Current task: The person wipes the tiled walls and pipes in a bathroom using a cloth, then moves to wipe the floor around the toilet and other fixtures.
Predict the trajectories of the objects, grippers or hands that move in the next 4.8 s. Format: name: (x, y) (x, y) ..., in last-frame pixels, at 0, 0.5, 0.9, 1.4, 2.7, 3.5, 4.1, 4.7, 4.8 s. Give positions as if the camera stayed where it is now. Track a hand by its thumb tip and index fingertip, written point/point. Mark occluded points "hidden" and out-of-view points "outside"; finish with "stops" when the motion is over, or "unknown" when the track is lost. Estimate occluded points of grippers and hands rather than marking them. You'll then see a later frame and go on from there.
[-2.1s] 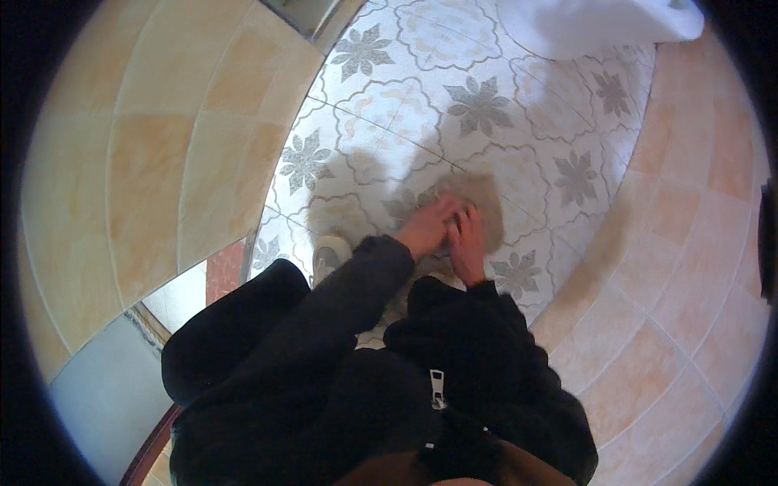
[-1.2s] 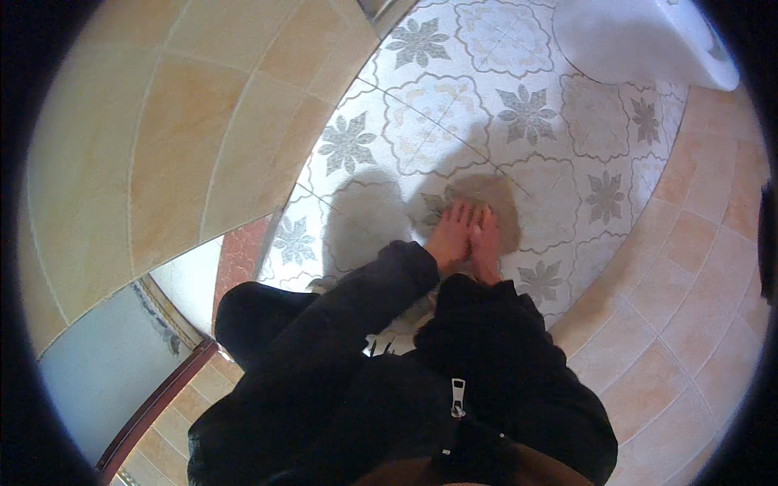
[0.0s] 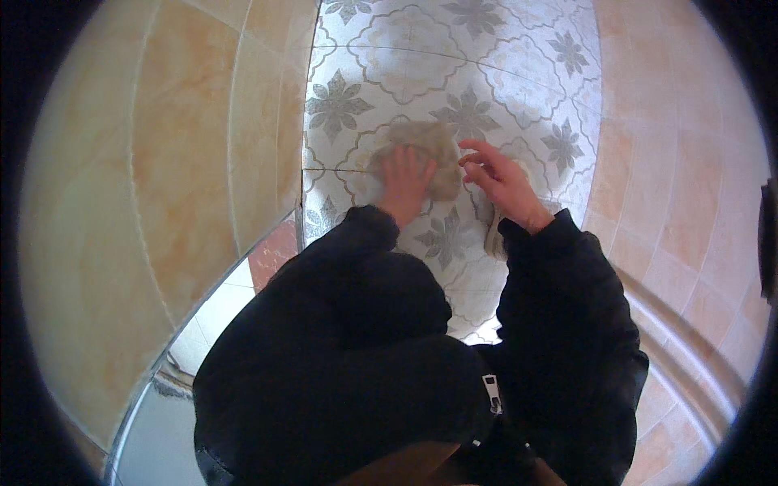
beige cleaning cloth: (418, 158) (359, 176) (440, 150) (475, 137) (518, 200) (557, 147) (520, 253) (471, 191) (461, 185)
left hand: (424, 191)/(427, 161) (372, 209)/(361, 176) (420, 180)/(427, 151) (456, 171)/(455, 144) (468, 190)/(478, 168) (478, 174)/(485, 147) (504, 198)/(511, 190) (448, 221)/(466, 204) (440, 217)/(457, 198)
right hand: (470, 171)/(462, 145) (439, 228)/(432, 212) (428, 193)/(432, 165) (454, 172)/(458, 150) (492, 216)/(497, 199) (531, 159)/(546, 141) (492, 237)/(511, 238) (476, 273)/(480, 249) (479, 281)/(482, 257)

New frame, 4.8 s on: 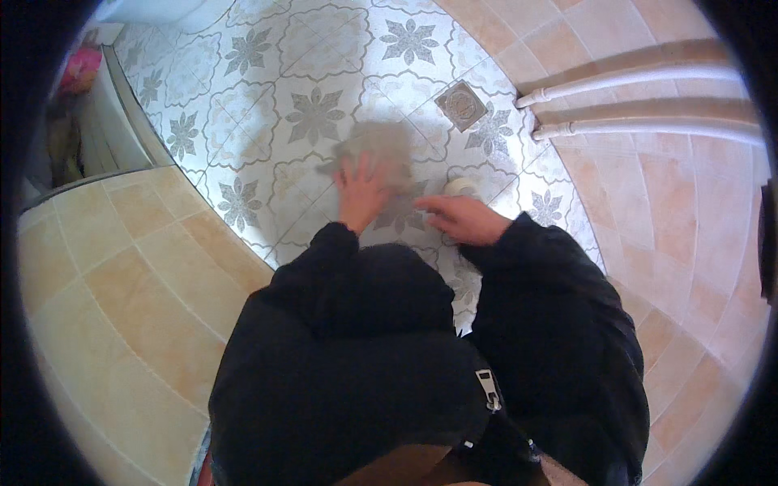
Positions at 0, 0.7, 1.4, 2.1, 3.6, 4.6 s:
beige cleaning cloth: (374, 156) (448, 164) (464, 166) (478, 153) (584, 262) (491, 153)
left hand: (386, 193)/(383, 168) (443, 197)/(450, 172) (446, 175)/(448, 167) (444, 172)/(444, 144) (525, 244)/(523, 222) (442, 202)/(447, 176)
right hand: (433, 218)/(417, 198) (474, 249)/(466, 234) (453, 201)/(455, 175) (456, 181)/(463, 152) (573, 257)/(586, 259) (479, 177)/(480, 155)

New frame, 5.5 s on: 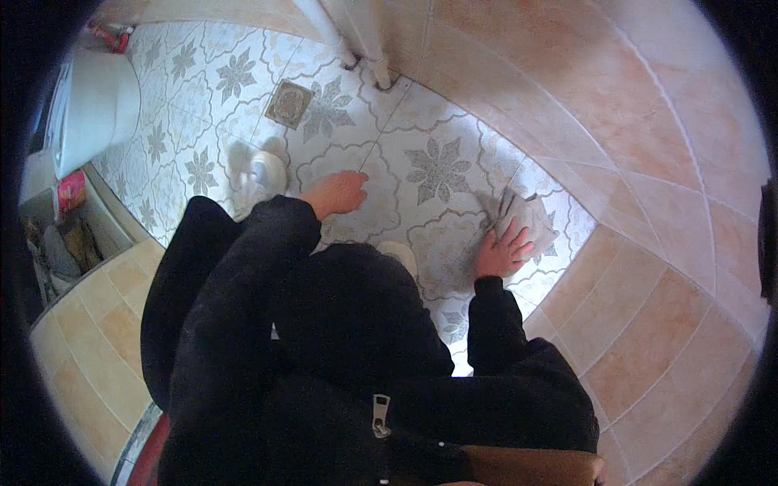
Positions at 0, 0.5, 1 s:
beige cleaning cloth: (520, 226) (412, 115) (477, 197)
left hand: (362, 193)/(365, 178) (363, 129)/(367, 122) (408, 158)/(418, 156)
right hand: (485, 230)/(509, 217) (395, 149)/(399, 118) (445, 202)/(478, 195)

